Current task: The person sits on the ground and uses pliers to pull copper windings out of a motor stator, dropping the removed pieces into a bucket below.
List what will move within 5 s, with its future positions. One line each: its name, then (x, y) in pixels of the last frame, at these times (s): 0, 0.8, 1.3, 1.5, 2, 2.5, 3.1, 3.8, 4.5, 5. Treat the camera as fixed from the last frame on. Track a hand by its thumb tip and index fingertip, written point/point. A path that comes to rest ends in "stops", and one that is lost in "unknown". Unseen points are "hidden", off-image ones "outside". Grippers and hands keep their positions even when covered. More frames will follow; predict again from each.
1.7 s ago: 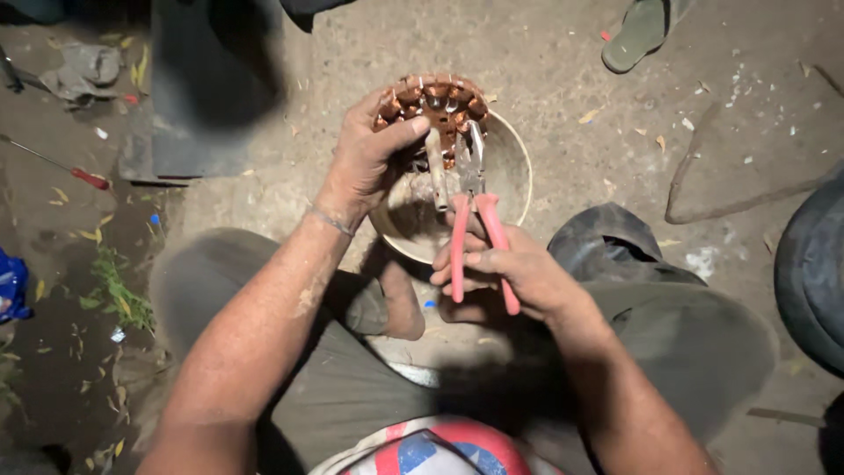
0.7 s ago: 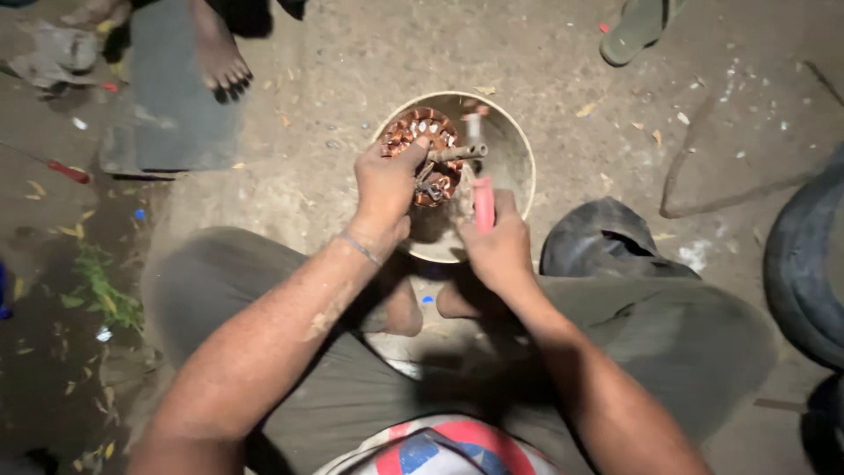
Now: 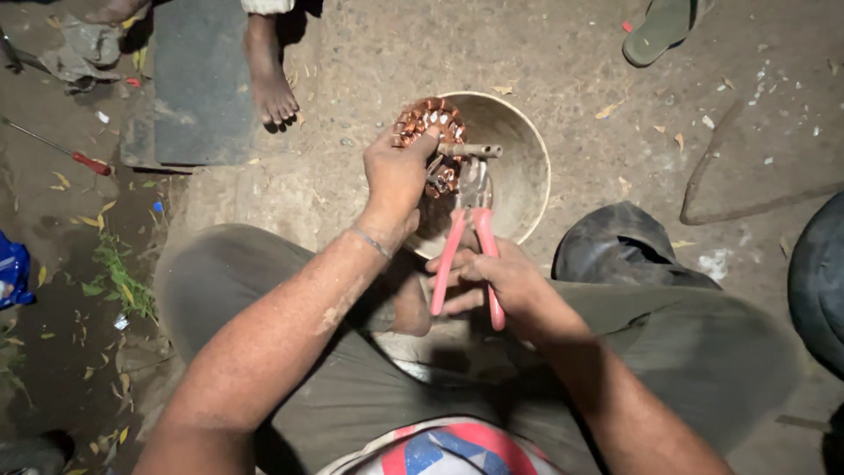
motor stator with copper windings: (430, 146) (501, 182) (507, 187) (509, 188) (515, 193) (500, 193) (482, 194) (425, 104) (412, 108) (412, 106)
pink-handled pliers: (471, 227) (599, 163) (662, 127) hidden hidden hidden (563, 170) (504, 177) (471, 196) (475, 201)
left hand: (434, 129)/(434, 119) (504, 176)/(516, 161) unknown
right hand: (464, 264)/(447, 251) (536, 186)/(540, 167) (561, 169)/(564, 163) (563, 198)/(562, 190) (547, 208)/(547, 195) (554, 191)/(559, 174) (506, 221)/(519, 175) (491, 225)/(478, 217) (485, 260)/(459, 223) (499, 247)/(470, 226)

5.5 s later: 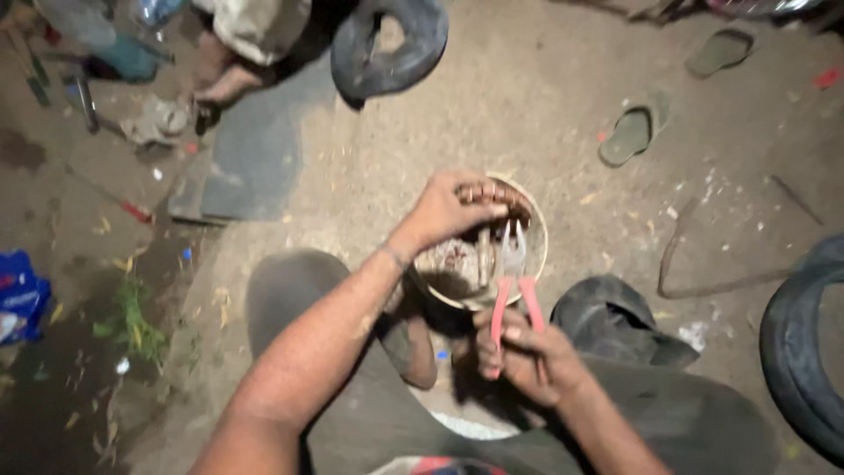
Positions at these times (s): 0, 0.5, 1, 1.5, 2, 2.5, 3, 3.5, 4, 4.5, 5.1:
motor stator with copper windings: (488, 215) (471, 215) (476, 212) (475, 194) (470, 198) (486, 207) (483, 208) (484, 203) (481, 211) (486, 204) (479, 218)
pink-handled pliers: (514, 288) (497, 262) (495, 262) (507, 257) (502, 270) (508, 275) (502, 254) (507, 244) (515, 245) (515, 258) (507, 265)
left hand: (497, 210)/(495, 195) (473, 194)/(470, 185) (476, 194)/(470, 192) (479, 185)/(475, 176) (477, 204)/(473, 191) (493, 208)/(494, 191) (481, 189)/(481, 182) (476, 187)/(476, 182) (474, 190)/(476, 187) (486, 191)/(482, 185) (481, 197)/(479, 195)
right hand: (517, 328)/(491, 316) (476, 289)/(484, 287) (491, 278)/(500, 268) (513, 291)/(490, 295) (508, 297)/(473, 290) (490, 309)/(483, 303) (494, 278)/(496, 265) (508, 267)/(523, 248) (515, 267)/(534, 252) (516, 290)/(497, 279) (493, 289)/(507, 279)

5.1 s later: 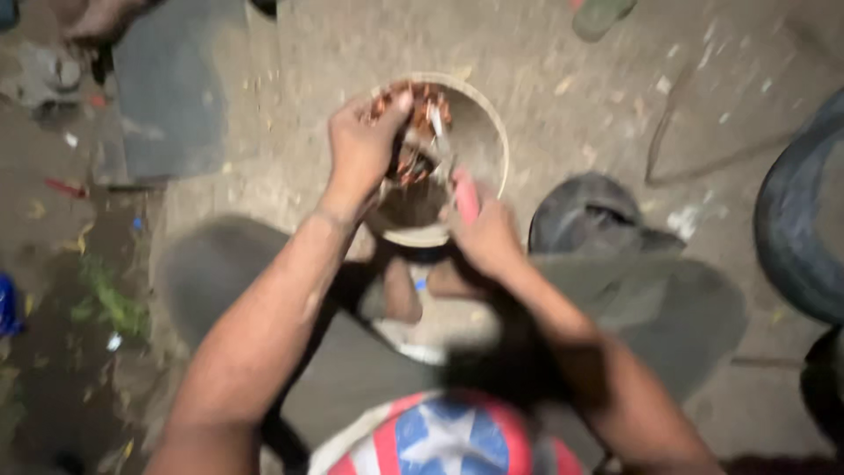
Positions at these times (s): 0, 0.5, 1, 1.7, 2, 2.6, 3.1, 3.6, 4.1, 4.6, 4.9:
motor stator with copper windings: (413, 132) (409, 126) (432, 128) (429, 130) (416, 131) (434, 150) (433, 150) (422, 162) (441, 136) (425, 134) (407, 122)
pink-handled pliers: (460, 182) (470, 169) (464, 179) (468, 182) (471, 169) (474, 179) (471, 180) (464, 200) (488, 195) (463, 199) (449, 206)
left hand: (409, 105)/(409, 102) (402, 93)/(408, 90) (410, 94)/(424, 86) (417, 92)/(430, 95) (413, 101)/(411, 108) (427, 120)/(426, 135) (441, 132)/(425, 142) (422, 133)/(426, 132) (420, 103)/(425, 112) (409, 103)/(414, 106) (395, 91)/(395, 101)
right hand: (446, 212)/(463, 197) (460, 211)/(467, 192) (464, 222)/(444, 215) (461, 226)/(451, 221) (473, 206)/(494, 178) (473, 215)/(491, 164) (468, 206)/(477, 164) (454, 239)/(445, 219) (490, 241)/(466, 221) (451, 222)/(439, 205) (448, 240)/(427, 211)

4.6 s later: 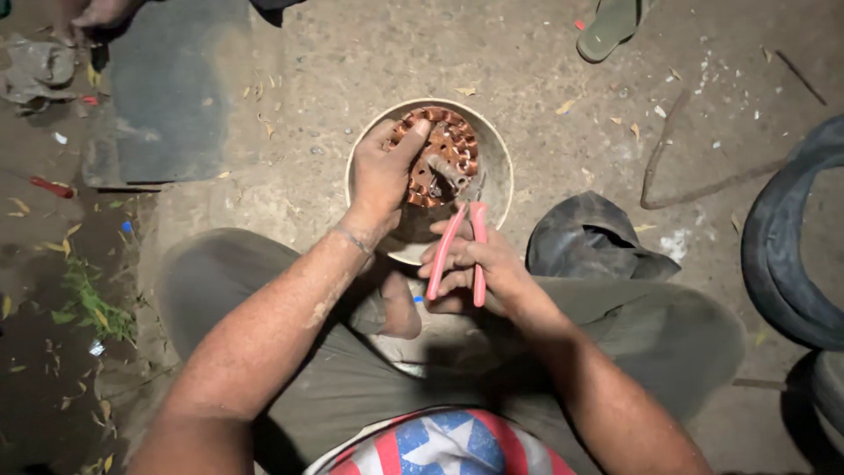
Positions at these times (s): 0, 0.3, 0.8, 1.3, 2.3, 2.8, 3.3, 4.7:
motor stator with copper windings: (433, 157) (415, 145) (415, 147) (435, 152) (425, 154) (421, 162) (417, 159) (394, 133)
pink-handled pliers: (467, 222) (454, 230) (442, 246) (461, 229) (462, 211) (478, 191) (455, 230) (468, 199)
left hand: (418, 127)/(423, 129) (404, 114)/(403, 123) (400, 115)/(402, 118) (421, 129)/(424, 123) (432, 133)/(423, 134) (405, 127)/(418, 136) (402, 122)/(408, 127) (371, 100)/(379, 100)
right hand: (455, 245)/(442, 226) (453, 265)/(431, 233) (434, 279)/(411, 267) (469, 282)/(434, 239) (446, 236)/(457, 235) (457, 222)/(467, 217) (445, 257)/(437, 245) (460, 242)/(461, 221)

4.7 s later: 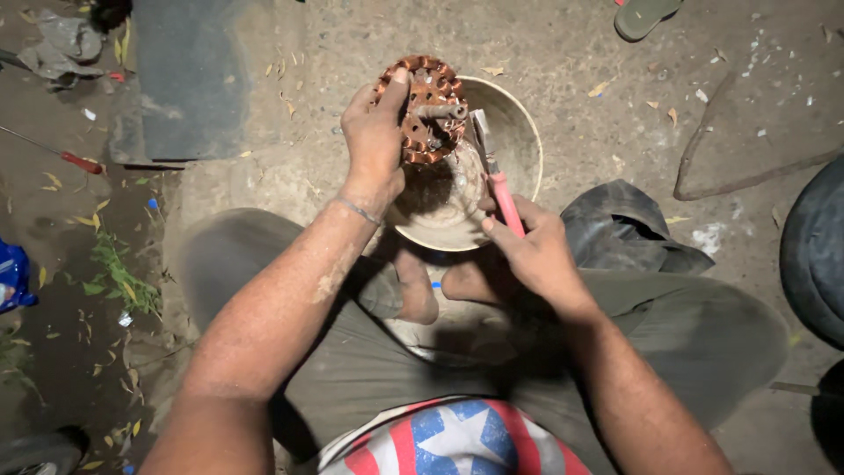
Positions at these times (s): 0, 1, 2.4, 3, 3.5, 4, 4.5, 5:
motor stator with copper windings: (421, 111) (438, 108) (425, 101) (415, 96) (429, 97) (434, 102) (430, 106) (436, 99)
pink-handled pliers: (496, 182) (465, 198) (502, 150) (441, 200) (453, 189) (465, 183) (455, 192) (459, 181)
left hand: (399, 75)/(407, 75) (405, 69)/(425, 71) (416, 73)/(413, 86) (377, 65)/(387, 79) (390, 71)/(404, 72) (398, 77)/(410, 76) (398, 71)/(417, 60) (389, 65)/(423, 56)
right hand: (486, 226)/(487, 205) (475, 226)/(455, 234) (531, 201)/(535, 160) (454, 245)/(433, 231) (452, 236)/(441, 220) (456, 224)/(459, 215) (463, 228)/(451, 244) (459, 227)/(446, 214)

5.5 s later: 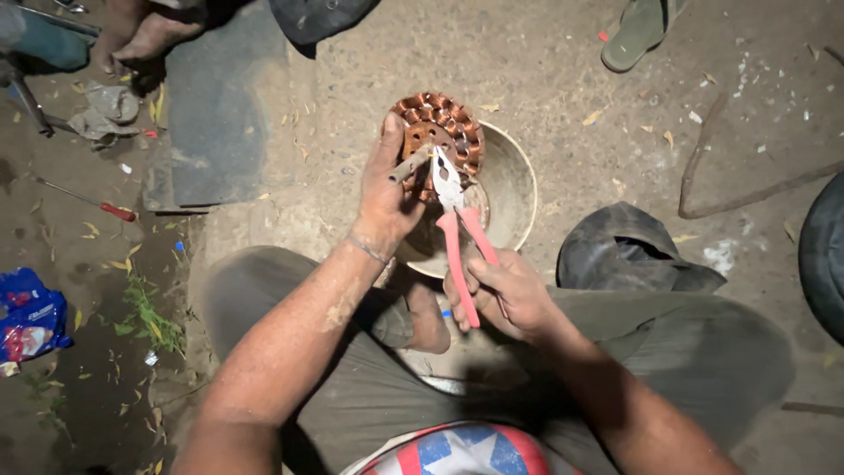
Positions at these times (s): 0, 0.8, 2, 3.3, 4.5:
pink-handled pliers: (458, 222) (473, 231) (469, 215) (484, 236) (518, 211)
left hand: (388, 120)/(419, 113) (377, 109)/(406, 103) (399, 119)/(413, 112) (435, 143)/(424, 139) (397, 111)/(412, 121)
right hand: (476, 257)/(468, 278) (475, 265)/(457, 258) (470, 264)/(473, 266) (495, 280)/(492, 288) (506, 226)/(499, 238)

